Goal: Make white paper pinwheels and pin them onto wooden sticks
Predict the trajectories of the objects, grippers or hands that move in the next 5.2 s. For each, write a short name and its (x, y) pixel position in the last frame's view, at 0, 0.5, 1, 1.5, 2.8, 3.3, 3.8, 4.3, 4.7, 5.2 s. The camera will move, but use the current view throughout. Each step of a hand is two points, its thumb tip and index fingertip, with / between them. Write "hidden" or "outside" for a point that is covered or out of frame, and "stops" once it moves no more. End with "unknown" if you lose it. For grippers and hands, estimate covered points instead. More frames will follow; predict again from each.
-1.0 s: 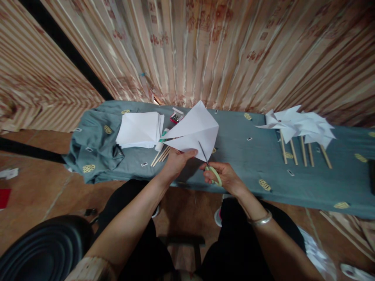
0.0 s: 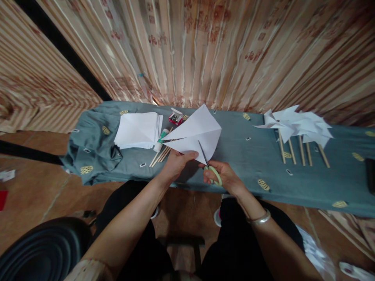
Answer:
white paper square with diagonal slits: (196, 134) (196, 133) (197, 135) (197, 135) (208, 153) (213, 145) (205, 135) (194, 116) (208, 120) (211, 123)
green-handled scissors: (208, 165) (208, 164) (208, 165) (208, 165) (237, 149) (240, 144) (228, 146) (216, 166) (224, 167) (223, 167)
left hand: (199, 153)/(195, 147) (199, 154)/(195, 149) (200, 155)/(196, 149) (200, 155)/(197, 151) (198, 168)/(202, 162) (215, 165)/(214, 154) (203, 147)/(199, 145) (196, 129)/(191, 131) (208, 134)/(203, 131) (211, 137)/(207, 133)
right hand: (200, 175)/(201, 171) (199, 174)/(202, 173) (200, 173)/(201, 174) (199, 172)/(201, 174) (221, 158)/(222, 149) (224, 146)/(229, 146) (214, 148)/(218, 146) (209, 171)/(208, 172) (217, 172)/(214, 173) (218, 172)/(214, 175)

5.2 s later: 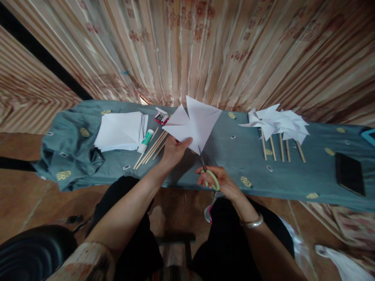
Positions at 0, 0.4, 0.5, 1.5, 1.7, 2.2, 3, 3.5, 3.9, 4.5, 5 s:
white paper square with diagonal slits: (193, 125) (195, 127) (195, 127) (193, 127) (193, 127) (192, 127) (196, 128) (199, 129) (199, 129) (203, 131) (204, 132)
left hand: (193, 138)/(190, 135) (194, 140)/(191, 138) (194, 141)/(191, 138) (194, 141)/(191, 139) (194, 141)/(191, 140) (195, 141)/(190, 139) (196, 143)/(192, 142) (197, 145)/(194, 145) (197, 144)/(195, 143) (200, 148)/(197, 147) (201, 150)/(198, 147)
right hand: (199, 174)/(197, 176) (200, 172)/(197, 175) (200, 172)/(197, 175) (200, 173)/(197, 174) (199, 174)/(198, 174) (198, 175)/(198, 175) (196, 175)/(197, 174) (196, 172)/(197, 173) (195, 173)/(197, 173) (199, 169)/(197, 169) (198, 169)/(198, 168)

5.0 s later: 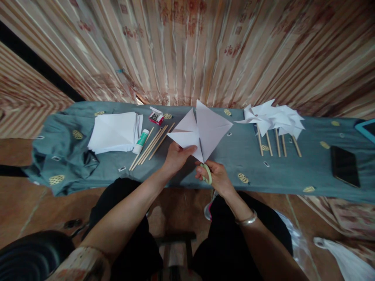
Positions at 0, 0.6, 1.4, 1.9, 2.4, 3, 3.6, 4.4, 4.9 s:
white paper square with diagonal slits: (199, 130) (199, 131) (200, 132) (200, 133) (200, 132) (188, 130) (188, 146) stops
green-handled scissors: (203, 162) (205, 161) (205, 162) (206, 162) (205, 162) (206, 171) (231, 152) stops
left hand: (197, 148)/(193, 146) (198, 149)/(194, 150) (199, 150)/(195, 148) (198, 150)/(195, 148) (198, 150)/(194, 148) (189, 145)/(185, 141) (186, 157)/(181, 150) (183, 166)/(188, 159) (178, 161)/(183, 148)
right hand: (194, 167)/(195, 167) (194, 168)/(197, 168) (195, 168)/(198, 168) (195, 168)/(198, 169) (195, 168)/(198, 170) (199, 184)/(202, 178) (232, 157)/(235, 153) (197, 155)/(194, 147) (206, 142)/(206, 134)

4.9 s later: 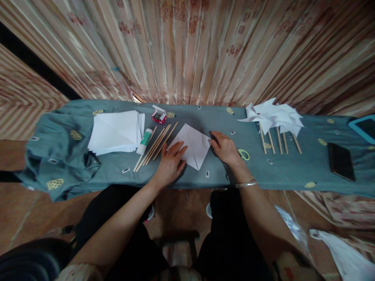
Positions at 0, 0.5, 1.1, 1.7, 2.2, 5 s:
left hand: (183, 160)/(188, 148) (192, 166)/(194, 156) (197, 165)/(197, 153) (195, 165)/(197, 154) (195, 166)/(196, 154) (147, 145)/(133, 121)
right hand: (210, 141)/(210, 133) (207, 145)/(204, 143) (201, 147)/(200, 146) (212, 148)/(209, 147) (211, 146)/(210, 145) unknown

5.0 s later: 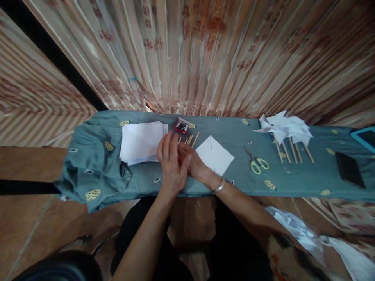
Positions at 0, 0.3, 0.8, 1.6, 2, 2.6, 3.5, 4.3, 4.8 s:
green and white glue stick: hidden (205, 144) (222, 152) (223, 161) (232, 152) (227, 150) stops
white glue stick cap: hidden (193, 150) (209, 157) (209, 162) (200, 164) hidden hidden hidden hidden
left hand: (190, 156)/(178, 135) (196, 156)/(187, 139) (220, 159)/(216, 152) (224, 164)/(216, 158) (219, 163)/(211, 159) (220, 178)/(222, 171) stops

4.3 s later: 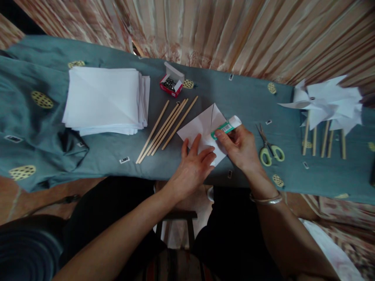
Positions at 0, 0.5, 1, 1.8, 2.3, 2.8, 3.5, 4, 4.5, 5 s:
green and white glue stick: (226, 129) (228, 129) (229, 127) (228, 124) (228, 124) (226, 125) (233, 129) (226, 132) (220, 134) (208, 137)
left hand: (212, 166)/(216, 159) (213, 166)/(215, 158) (212, 166)/(215, 158) (211, 166)/(216, 159) (211, 166)/(216, 158) (212, 166)/(216, 159) (207, 144)/(204, 132) (210, 144)/(202, 133) (207, 144)/(201, 132) (198, 147)/(195, 136)
right hand: (215, 131)/(219, 133) (218, 131)/(222, 134) (220, 129)/(224, 132) (220, 123)/(224, 129) (219, 125)/(223, 130) (215, 127)/(219, 131) (239, 121)/(228, 127) (231, 127)/(222, 132) (226, 132)/(218, 133) (215, 137)/(208, 138)

